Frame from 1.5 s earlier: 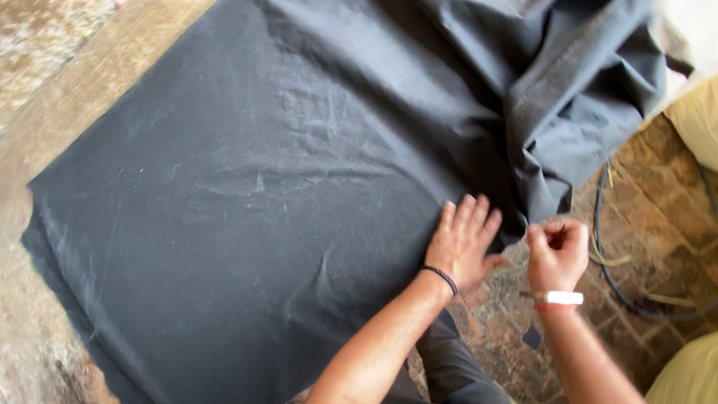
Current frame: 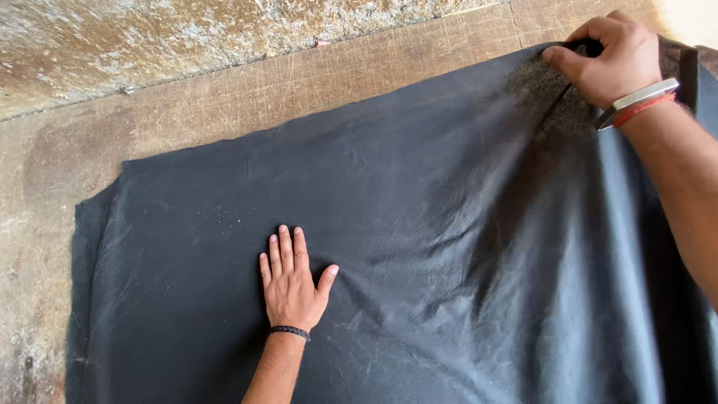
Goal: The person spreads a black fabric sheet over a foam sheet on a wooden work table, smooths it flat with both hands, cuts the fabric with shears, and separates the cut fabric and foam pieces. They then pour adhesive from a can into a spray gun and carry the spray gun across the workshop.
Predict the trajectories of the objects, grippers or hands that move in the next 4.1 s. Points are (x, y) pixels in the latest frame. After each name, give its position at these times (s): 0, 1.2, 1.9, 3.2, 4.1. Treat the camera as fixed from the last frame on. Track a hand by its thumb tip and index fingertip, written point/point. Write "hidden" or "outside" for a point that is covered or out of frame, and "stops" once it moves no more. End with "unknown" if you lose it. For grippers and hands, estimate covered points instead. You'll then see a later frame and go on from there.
large black fabric sheet: (438, 247) (428, 259) stops
left hand: (336, 263)/(295, 229) (361, 157)/(347, 126) (364, 168)/(346, 132) outside (180, 308)/(147, 277)
right hand: (557, 60)/(576, 51) (362, 229)/(365, 179) (403, 326)/(451, 279) outside (218, 291)/(239, 244)

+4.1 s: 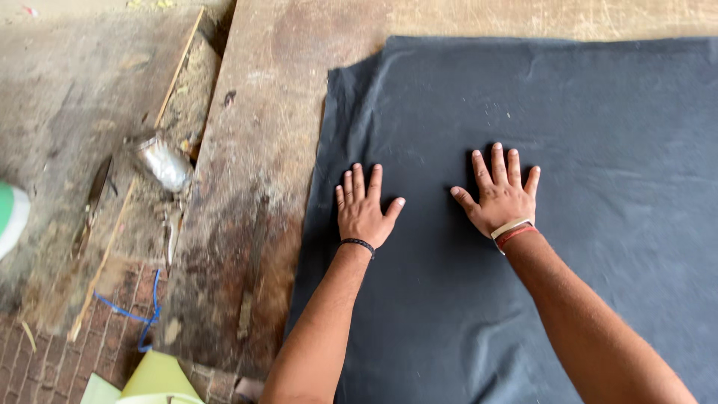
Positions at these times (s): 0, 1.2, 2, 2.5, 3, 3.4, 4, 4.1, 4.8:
left hand: (402, 197)/(376, 162) (415, 100)/(402, 68) (703, 209)/(688, 155) (670, 397)/(674, 336) outside/(480, 394) (386, 365)/(365, 330) (408, 275)/(385, 233) (410, 238)/(392, 199) (404, 102)/(395, 73)
right hand: (452, 189)/(476, 151) (703, 96)/outside outside outside outside outside/(450, 364) (417, 262)/(432, 221) (414, 230)/(424, 192) (403, 93)/(404, 63)

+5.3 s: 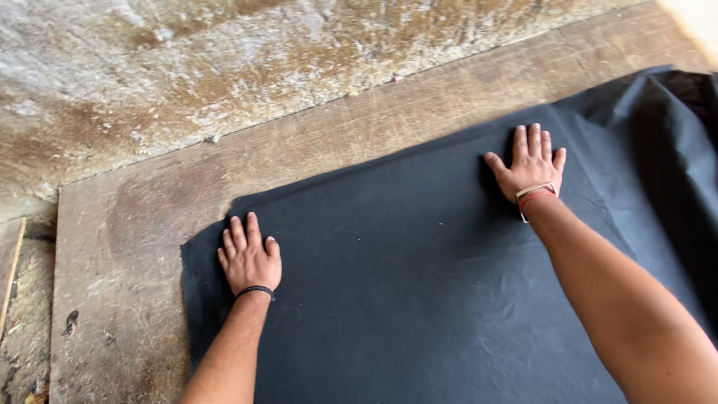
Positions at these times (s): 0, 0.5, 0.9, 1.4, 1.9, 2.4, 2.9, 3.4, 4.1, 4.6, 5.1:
left hand: (269, 238)/(247, 213) (321, 342)/(301, 309) outside outside outside outside outside outside outside outside outside
right hand: (482, 154)/(517, 123) (621, 380)/(683, 361) outside outside outside outside outside outside outside outside outside

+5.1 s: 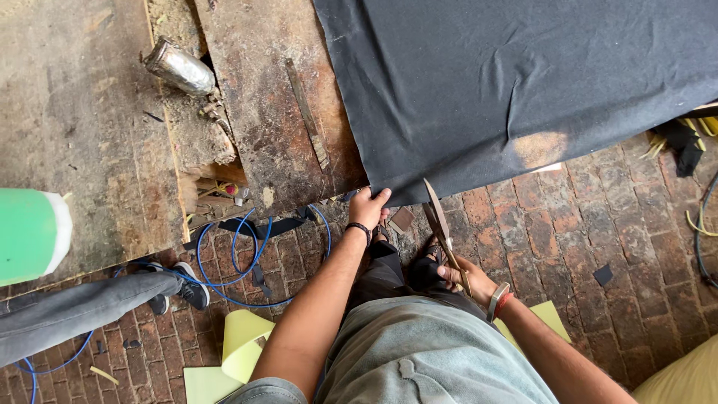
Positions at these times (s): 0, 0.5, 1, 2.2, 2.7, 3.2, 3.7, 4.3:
large metal shears: (445, 239) (436, 216) (424, 176) (391, 78) outside outside (413, 33) (536, 153)
narrow black fabric strip: hidden hidden hidden (369, 101) (369, 101) (369, 101) (372, 98) (355, 147)
left hand: (388, 190)/(387, 194) (388, 196)/(385, 198) (382, 194)/(376, 194) (369, 121)/(364, 52) (362, 125)/(362, 60) (361, 125)/(361, 59) (368, 122)/(364, 54) (360, 136)/(364, 123)
right hand: (440, 270)/(442, 271) (432, 239)/(439, 255) (418, 196)/(425, 214) (391, 109)/(400, 129) (355, 13)/(365, 37) outside (418, 70)/(426, 91) (513, 179)/(509, 198)

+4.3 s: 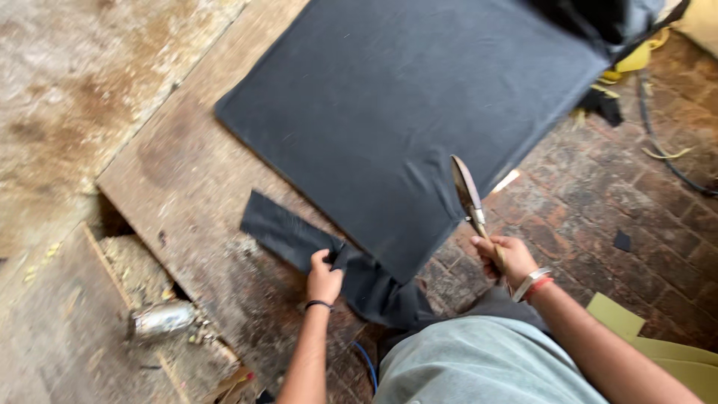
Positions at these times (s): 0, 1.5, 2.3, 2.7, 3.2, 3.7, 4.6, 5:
large metal shears: (476, 215) outside (626, 91) (631, 85) (645, 100) (654, 119) (633, 107) (630, 107)
narrow black fabric strip: (337, 260) (600, 125) stops
left hand: (333, 268)/(330, 254) (647, 69)/(646, 69) (559, 146)/(549, 143) (556, 132)/(547, 131) (540, 96)/(538, 93) (544, 79)/(543, 76) (554, 67)/(571, 64) (554, 62)/(568, 57)
right hand: (475, 238)/(483, 254) outside (640, 104)/(654, 121) (644, 97)/(663, 114) (666, 114)/(677, 130) (674, 135)/(682, 152) (648, 122)/(655, 129) (642, 122)/(652, 128)

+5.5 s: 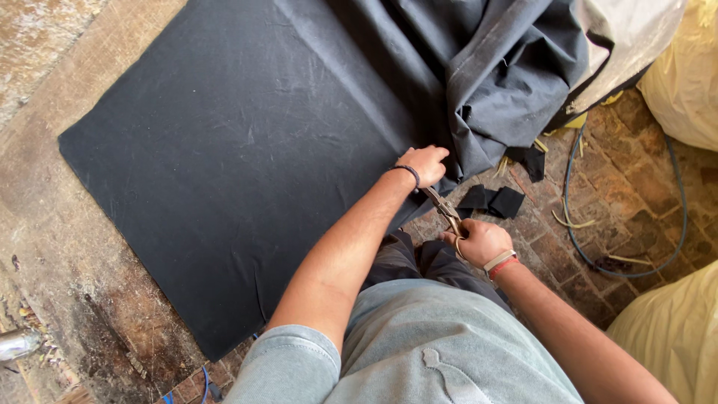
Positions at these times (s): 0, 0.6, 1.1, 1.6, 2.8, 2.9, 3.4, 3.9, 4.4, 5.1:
large black fabric sheet: (337, 118) (343, 114) (362, 107) (362, 107) (362, 107) (362, 107) (515, 22) (522, 56) stops
large metal shears: (447, 210) (401, 144) (392, 129) (350, 85) outside outside (427, 20) (492, 67) (513, 202) (491, 207)
left hand: (439, 166)/(448, 155) (458, 148)/(465, 137) (333, 151)/(302, 115) (331, 155)/(279, 117) (327, 151)/(280, 119) (326, 150)/(280, 119) (330, 151)/(279, 113) (398, 182)/(394, 150) (408, 222)/(417, 202) (412, 224)/(404, 215)
right hand: (443, 235)/(461, 237) (415, 180)/(432, 181) (392, 156)/(415, 158) (349, 110)/(372, 116) outside/(276, 2) outside/(280, 2) (423, 41)/(446, 34) (480, 103)/(490, 118) (508, 230)/(514, 242) (509, 241)/(518, 243)

